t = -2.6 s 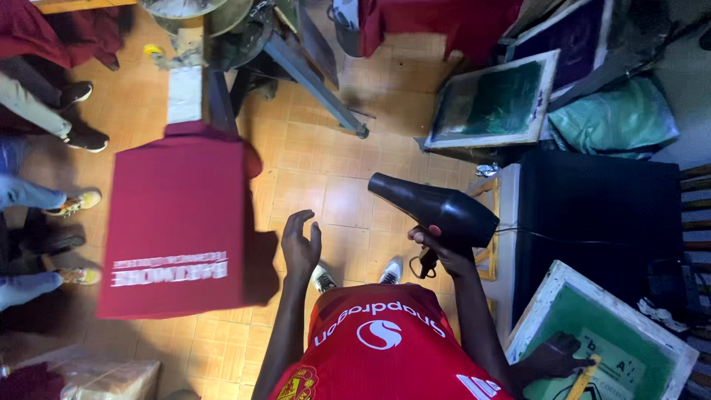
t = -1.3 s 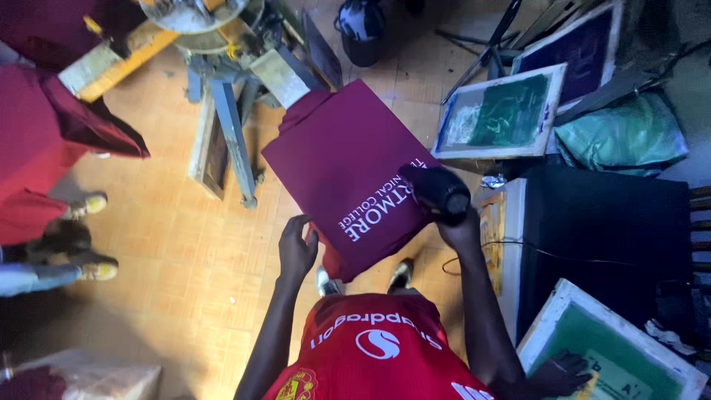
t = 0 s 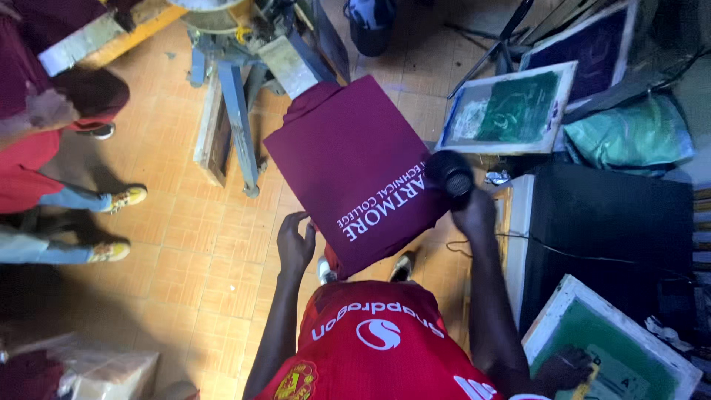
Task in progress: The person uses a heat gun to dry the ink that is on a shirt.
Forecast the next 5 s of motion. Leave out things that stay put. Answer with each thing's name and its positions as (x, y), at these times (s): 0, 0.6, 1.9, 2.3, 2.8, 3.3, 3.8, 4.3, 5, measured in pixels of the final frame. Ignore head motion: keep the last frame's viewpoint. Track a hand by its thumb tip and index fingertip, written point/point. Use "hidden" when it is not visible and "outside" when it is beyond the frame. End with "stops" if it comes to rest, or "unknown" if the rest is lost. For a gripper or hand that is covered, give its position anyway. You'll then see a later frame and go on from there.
black hair dryer: (449, 177) (377, 215) (374, 234) (434, 185) (415, 214) (370, 216) (448, 182) (382, 237) (456, 182)
left hand: (308, 224)/(308, 214) (308, 222)/(308, 212) (307, 222)/(305, 214) (298, 232)/(302, 221) (291, 231)/(294, 232) (292, 230)/(292, 228) (298, 229)/(297, 222) (301, 228)/(301, 221) (305, 229)/(302, 221)
right hand: (456, 186)/(465, 194) (371, 247)/(377, 209) (374, 250)/(382, 235) (439, 205)/(447, 202) (414, 233)/(424, 224) (379, 238)/(385, 228) (447, 205)/(461, 202) (390, 256)/(400, 246) (456, 204)/(472, 200)

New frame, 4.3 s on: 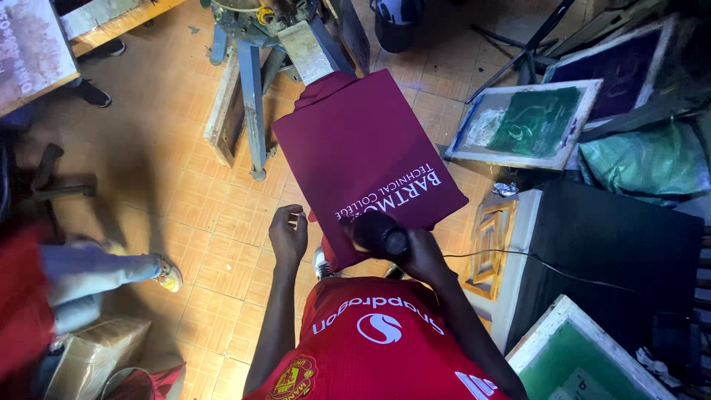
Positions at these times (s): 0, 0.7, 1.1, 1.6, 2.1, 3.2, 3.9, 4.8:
black hair dryer: (380, 234) (461, 187) (433, 217) (397, 207) (454, 195) (476, 206) (508, 171) (382, 213)
maroon printed shirt: (367, 164) (367, 164) (367, 164) (367, 164) (367, 164) (183, 134) (94, 67) (94, 67)
maroon printed shirt: hidden hidden hidden hidden hidden (510, 19) (414, 130) (375, 155)
rotating screen printing carousel: (250, 6) (250, 6) (250, 6) (250, 6) (250, 6) outside outside outside
left hand: (301, 215)/(301, 209) (304, 217)/(302, 209) (308, 216)/(305, 206) (308, 219)/(305, 208) (307, 221)/(304, 211) (444, 297)/(486, 293) (378, 178)/(378, 172) (329, 197)/(327, 188)
right hand: (385, 254)/(396, 245) (458, 210)/(475, 207) (432, 237)/(445, 231) (410, 231)/(414, 220) (449, 214)/(463, 215) (449, 211)/(458, 232) (478, 192)/(494, 190) (388, 234)/(399, 229)

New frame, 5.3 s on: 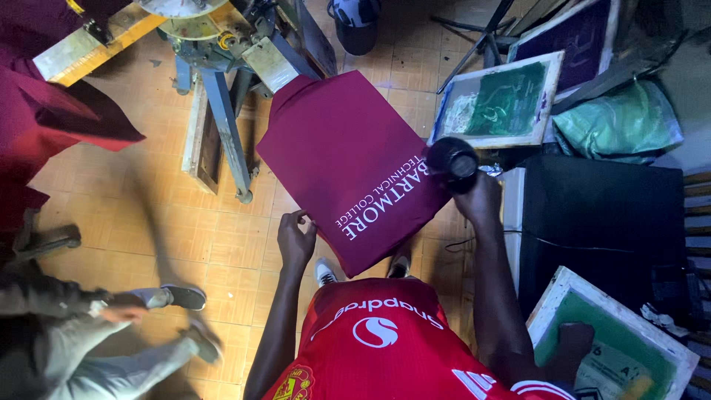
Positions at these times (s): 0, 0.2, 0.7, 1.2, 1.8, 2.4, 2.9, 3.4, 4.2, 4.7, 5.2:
black hair dryer: (452, 162) (452, 173) (455, 173) (381, 229) (426, 206) (379, 215) (442, 172) (374, 213) (427, 195) (438, 204) (367, 238)
right hand: (449, 186)/(462, 185) (445, 196)/(460, 193) (448, 197)/(464, 193) (391, 250)/(393, 242) (426, 229)/(442, 226) (385, 239)/(395, 226) (440, 193)/(449, 194) (380, 236)/(390, 225) (424, 217)/(435, 211) (429, 221)/(444, 222) (378, 258)/(383, 243)

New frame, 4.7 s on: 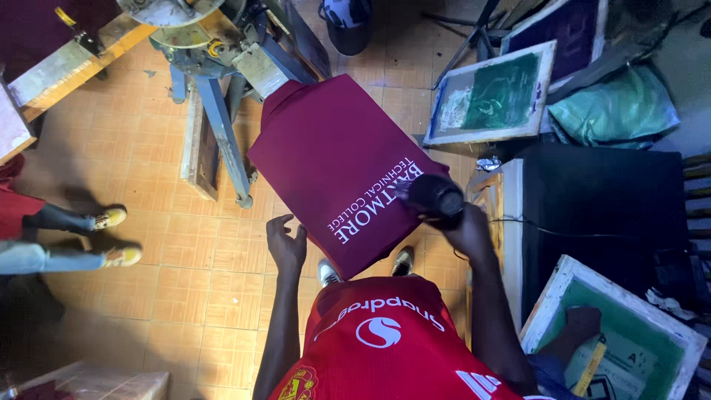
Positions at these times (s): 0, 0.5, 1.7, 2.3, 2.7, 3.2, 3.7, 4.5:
black hair dryer: (433, 198) (365, 235) (381, 213) (432, 186) (382, 212) (424, 195) (417, 198) (391, 231)
maroon printed shirt: (342, 172) (342, 172) (353, 165) (342, 171) (345, 171) (360, 160) stops
left hand: (301, 227)/(291, 216) (304, 230)/(294, 220) (325, 224)/(310, 206) (307, 227)/(304, 226) (305, 218)/(303, 214) (312, 230)/(301, 216) (329, 232)/(315, 212) (318, 233)/(311, 234)
right hand: (424, 215)/(441, 216) (377, 255)/(381, 239) (391, 234)/(398, 227) (427, 206)/(441, 205) (388, 230)/(397, 219) (422, 215)/(435, 214) (420, 218)/(429, 217) (398, 251)/(406, 243)

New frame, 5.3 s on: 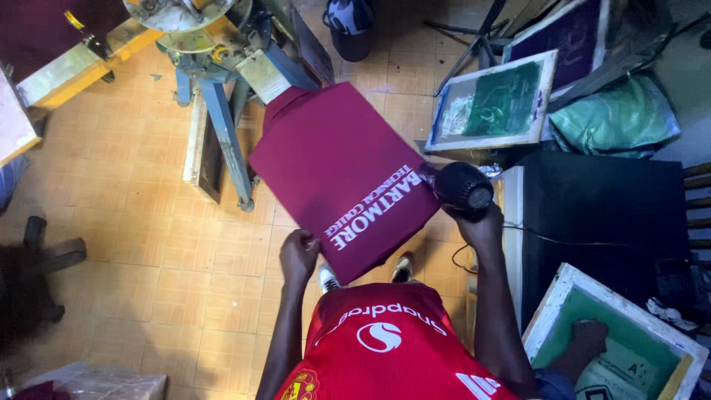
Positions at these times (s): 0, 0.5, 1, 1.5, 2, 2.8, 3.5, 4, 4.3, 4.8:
black hair dryer: (461, 188) (400, 214) (459, 205) (474, 190) (401, 214) (439, 170) (393, 206) (434, 171) (397, 203) (403, 198)
maroon printed shirt: (344, 178) (258, 222) (139, 241) (57, 223) (18, 142) stops
maroon printed shirt: hidden hidden (441, 25) (423, 85) (369, 151) (346, 173) stops
left hand: (318, 243)/(311, 237) (298, 230)/(289, 221) (342, 234)/(338, 224) (364, 213)/(360, 199) (366, 226)/(341, 189) (342, 236)/(308, 205) (322, 229)/(305, 211) (319, 230)/(307, 213) (314, 231)/(303, 214) (305, 231)/(300, 217)
right hand: (443, 210)/(464, 202) (385, 241)/(401, 252) (432, 223)/(423, 221) (441, 205)/(445, 206) (401, 241)/(406, 230) (435, 194)/(446, 189) (405, 232)/(411, 219) (434, 187)/(445, 186) (405, 223)/(408, 213) (413, 220)/(419, 215)

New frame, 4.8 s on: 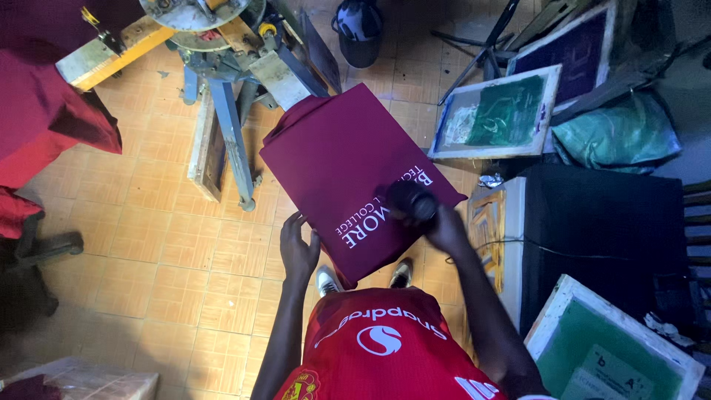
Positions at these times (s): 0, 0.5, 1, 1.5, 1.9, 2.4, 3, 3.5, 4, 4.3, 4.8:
black hair dryer: (411, 202) (448, 198) (379, 243) (446, 203) (447, 210) (372, 242) (436, 179) (405, 215) (402, 213) (449, 192) (375, 257)
rotating screen printing carousel: (198, 22) (197, 24) (199, 28) (205, 28) (204, 30) (205, 36) (205, 36) (205, 36) (203, 37) (205, 34) (204, 30)
left hand: (313, 231)/(307, 217) (315, 236)/(307, 221) (311, 235)/(306, 222) (312, 237)/(308, 226) (313, 237)/(308, 227) (305, 234)/(301, 225) (305, 235)/(302, 226) (310, 235)/(308, 225) (322, 247)/(314, 233) (328, 250)/(321, 239) (312, 238)/(307, 228)
right hand: (420, 224)/(426, 219) (438, 218)/(453, 205) (382, 261)/(391, 248) (439, 211)/(453, 219) (435, 231)/(453, 222) (374, 261)/(379, 241) (431, 201)/(445, 199) (407, 238)/(414, 227) (407, 235)/(413, 224) (455, 207)/(457, 213) (388, 276)/(390, 263)

